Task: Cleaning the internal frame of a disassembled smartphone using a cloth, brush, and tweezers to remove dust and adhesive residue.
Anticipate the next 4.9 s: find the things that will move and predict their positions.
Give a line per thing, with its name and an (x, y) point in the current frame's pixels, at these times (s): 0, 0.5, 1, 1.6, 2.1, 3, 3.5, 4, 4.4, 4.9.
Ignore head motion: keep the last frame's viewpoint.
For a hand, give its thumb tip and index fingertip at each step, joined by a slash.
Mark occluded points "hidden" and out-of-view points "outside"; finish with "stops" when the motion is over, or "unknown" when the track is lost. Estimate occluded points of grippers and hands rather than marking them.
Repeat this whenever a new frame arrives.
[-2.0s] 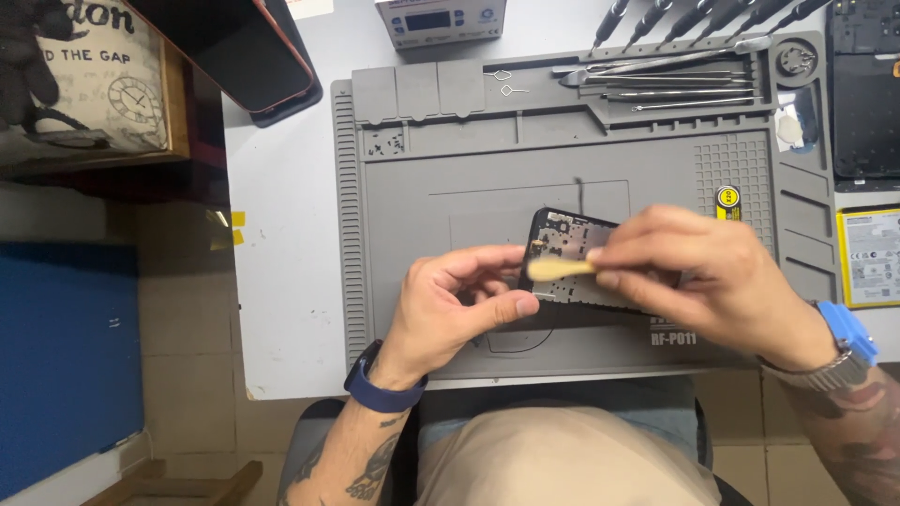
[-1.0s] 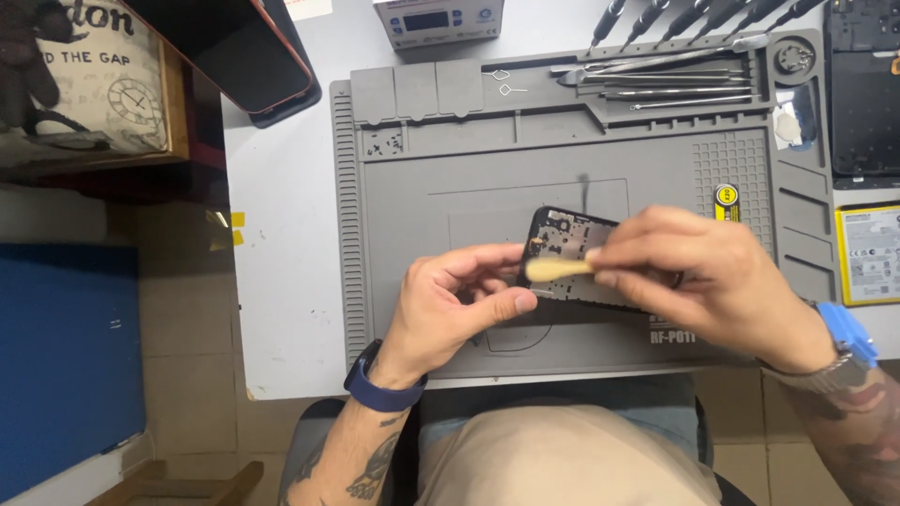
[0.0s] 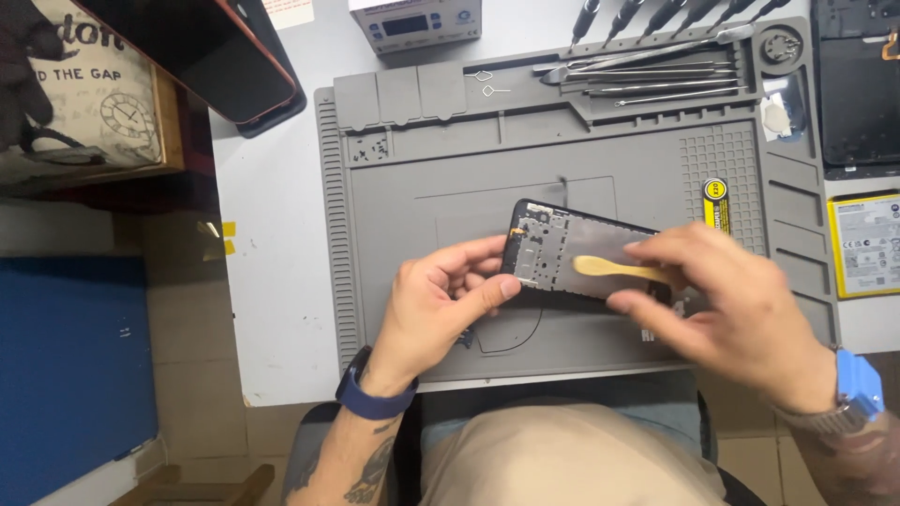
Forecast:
bamboo toothbrush: (647, 273) (625, 175) (653, 178) stops
metal tweezers: (655, 77) (655, 77) (609, 75) (741, 247) (679, 385) (613, 299) (655, 245) (688, 243) (690, 237) (698, 274)
left hand: (513, 286)/(507, 242) (511, 300)/(499, 256) (430, 311)/(427, 296) (425, 314)/(419, 317) (463, 319)/(458, 316) (493, 294)/(486, 284) (511, 299)/(504, 278) (563, 311)/(552, 267) (572, 273)/(556, 259) (575, 303)/(562, 270)
right hand: (620, 306)/(632, 254) (644, 200)/(639, 171) (629, 71)/(640, 85) (778, 212)/(752, 225) (627, 361)/(637, 354) (567, 308)/(574, 297) (598, 250)/(612, 253) (626, 249)/(641, 250) (634, 247)/(648, 252) (630, 275)/(645, 268)

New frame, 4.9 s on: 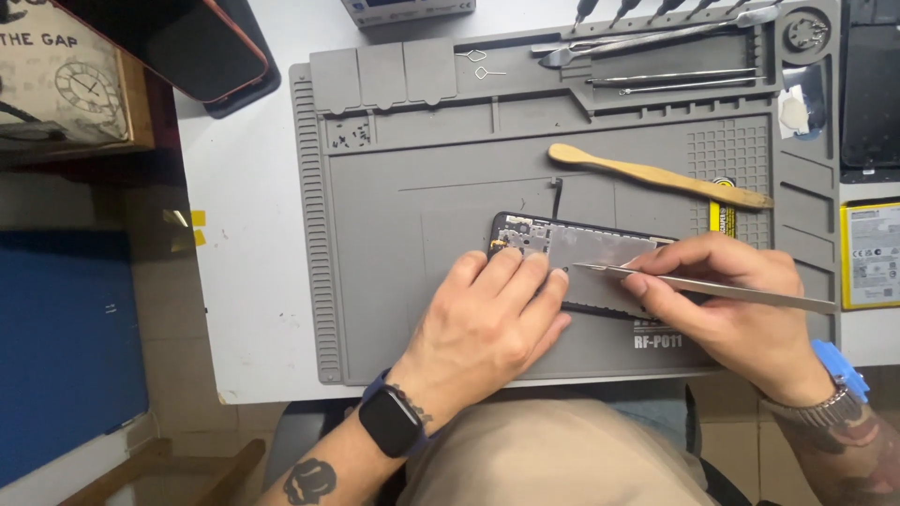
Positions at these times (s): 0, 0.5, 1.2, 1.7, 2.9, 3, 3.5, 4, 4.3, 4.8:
disassembled smartphone frame: (584, 266) (585, 264) (580, 274) (574, 278) (577, 276) (577, 275) (576, 277) (567, 283) stops
metal tweezers: (703, 287) (690, 298) (734, 281) (684, 327) (687, 300) (678, 299) (693, 292) (688, 299) (684, 300) (679, 298)
left hand: (570, 309)/(558, 275) (559, 311)/(546, 281) (540, 330)/(547, 243) (541, 294)/(523, 230) (554, 284)/(551, 270) (561, 292)/(551, 278) (558, 299)/(535, 283) (519, 280)/(508, 249) (524, 324)/(525, 248) (513, 289)/(512, 224)
right hand: (629, 280)/(646, 273) (623, 298)/(635, 283) (666, 277)/(685, 264) (634, 303)/(655, 299) (612, 290)/(637, 295) (603, 289)/(630, 296) (618, 292)/(640, 279) (629, 300)/(633, 287) (627, 300)/(633, 287) (613, 296)/(620, 285)

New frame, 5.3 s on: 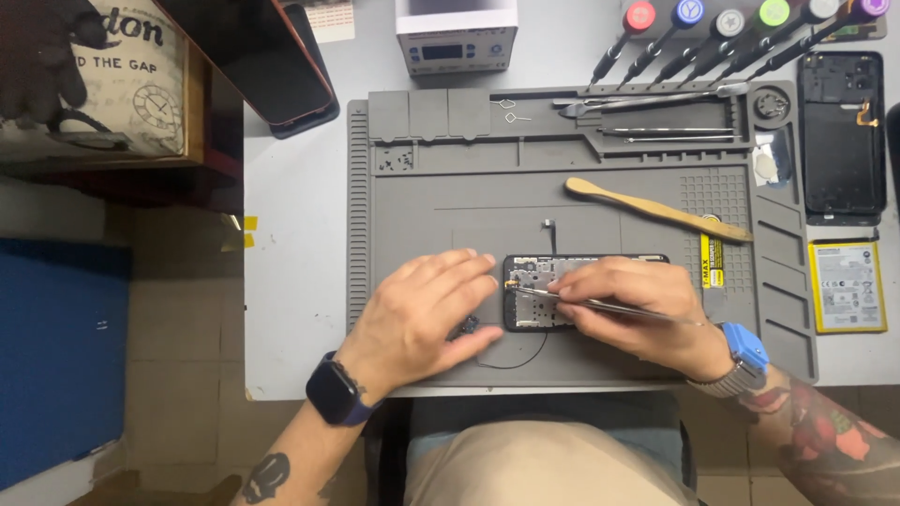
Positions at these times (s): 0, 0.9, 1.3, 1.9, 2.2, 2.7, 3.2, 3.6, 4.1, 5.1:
disassembled smartphone frame: (570, 288) (574, 287) (581, 294) (585, 298) (585, 298) (591, 294) (579, 295) (573, 289) stops
metal tweezers: (607, 306) (602, 305) (635, 295) (598, 282) (600, 282) (660, 293) (636, 285) (618, 295) (613, 296) (603, 301)
left hand: (502, 326)/(500, 282) (506, 323)/(512, 295) (505, 324)/(510, 296) (506, 324)/(507, 294) (502, 318)/(500, 291) (515, 326)/(510, 291) (508, 321)/(501, 305) (508, 320)/(503, 309) (509, 320)/(503, 309) (509, 324)/(513, 297)
right hand: (559, 305)/(556, 302) (556, 304)/(554, 301) (596, 296)/(578, 277) (560, 335)/(560, 267) (559, 335)/(559, 269) (619, 282)/(620, 264) (588, 290)/(584, 274) (572, 301)/(577, 288) (570, 296)/(574, 290) (561, 300)/(565, 296)

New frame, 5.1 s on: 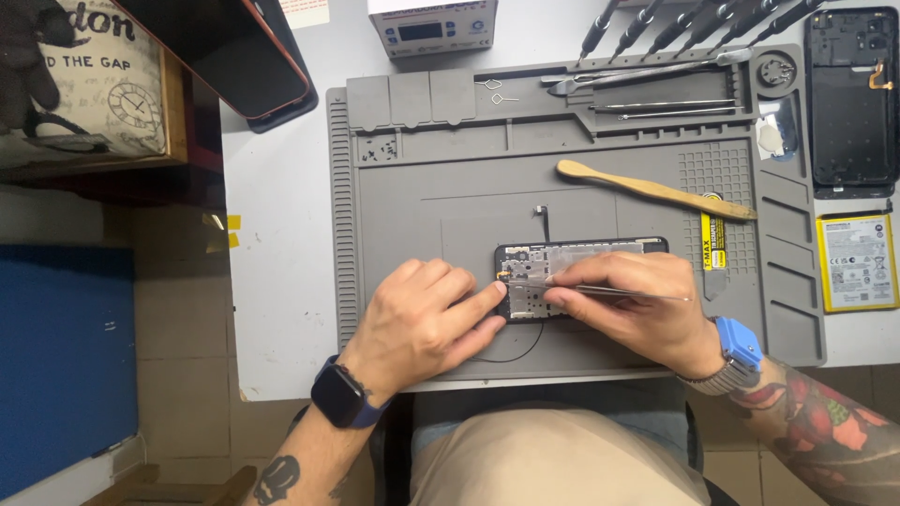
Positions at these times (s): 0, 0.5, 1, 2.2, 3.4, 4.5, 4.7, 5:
disassembled smartphone frame: (565, 274) (569, 287) (571, 285) (567, 288) stops
metal tweezers: (598, 290) (579, 260) (581, 263) (581, 267) stops
left hand: (501, 316)/(505, 288) (508, 319)/(505, 286) (505, 316)/(504, 282) (497, 291)/(495, 293) (488, 292)/(494, 291) (483, 294)/(495, 287) (490, 292)/(494, 287) (492, 292)/(489, 296)
right hand: (554, 289)/(558, 285) (545, 340)/(544, 249) (550, 320)/(547, 259) (547, 321)/(549, 269) (546, 320)/(548, 270) stops

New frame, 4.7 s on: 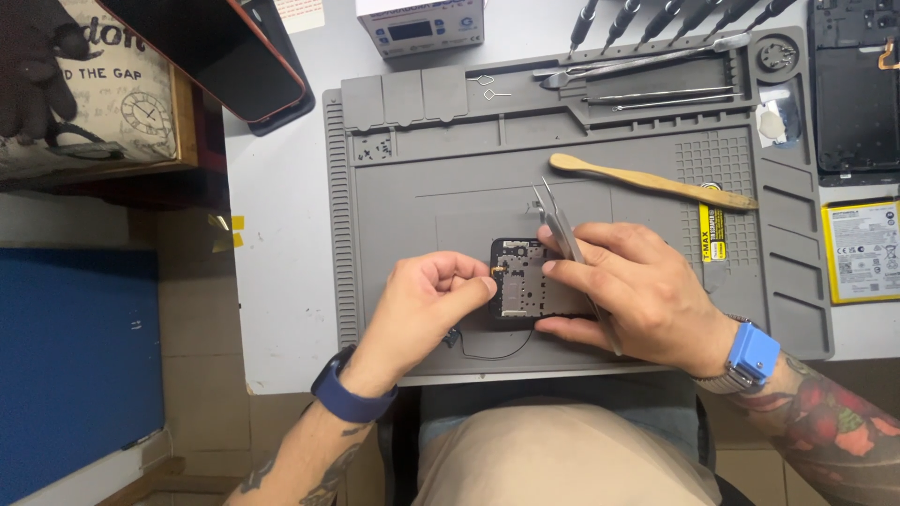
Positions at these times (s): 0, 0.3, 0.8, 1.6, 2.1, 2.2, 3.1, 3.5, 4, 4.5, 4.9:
disassembled smartphone frame: (562, 284) (559, 287) (558, 292) (573, 280) (553, 279) stops
metal tweezers: (577, 261) (572, 263) (572, 268) (626, 265) (606, 256) (602, 248) (600, 246) (601, 246) (603, 246) (609, 243) (598, 248)
left hand: (486, 287)/(490, 281) (488, 287)/(486, 291) (495, 288)/(487, 293) (492, 314)/(483, 270) (497, 315)/(486, 256) (498, 315)/(485, 254) (497, 313)/(484, 258) (497, 311)/(484, 276) (498, 307)/(490, 285) (500, 306)/(477, 272) (498, 307)/(470, 293)
right hand: (543, 316)/(544, 267) (539, 317)/(541, 271) (538, 316)/(540, 275) (625, 289)/(579, 234) (563, 274)/(562, 254) (564, 270)/(567, 253) (557, 262)/(547, 272) (558, 259)/(557, 272) (559, 260)/(557, 273) (565, 254)/(568, 255) (556, 262)/(549, 273)

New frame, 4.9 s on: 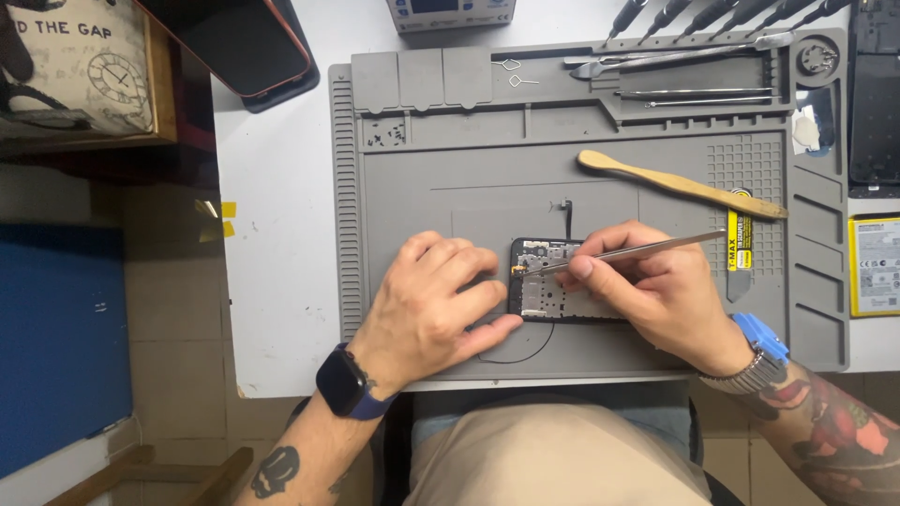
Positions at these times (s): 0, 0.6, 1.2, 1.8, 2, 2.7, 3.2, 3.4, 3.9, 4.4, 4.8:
disassembled smartphone frame: (574, 287) (596, 280) (598, 286) (588, 278) (582, 278) (542, 282) (544, 280) (548, 276) (598, 282) (608, 282) (607, 281)
metal tweezers: (626, 253) (631, 260) (634, 265) (665, 241) (628, 227) (617, 236) (621, 260) (655, 276) (825, 283) (791, 320) (778, 341)
left hand: (518, 312)/(491, 296) (487, 278)/(483, 279) (511, 286)/(512, 293) (609, 408)/(617, 310) (600, 354)/(612, 305) (602, 346)/(611, 303) (602, 350)/(612, 307) (607, 352)/(614, 307) (591, 384)/(614, 303) (593, 310)/(578, 298) (588, 319)/(580, 299)
right hand: (581, 265)/(570, 276) (578, 329)/(601, 261) (578, 335)/(604, 270) (588, 252)/(591, 227) (570, 256)/(564, 231) (556, 257)/(559, 254) (555, 262)/(561, 251) (586, 263)/(595, 259) (742, 262)/(753, 260) (720, 294)/(726, 270) (722, 312)/(721, 298)

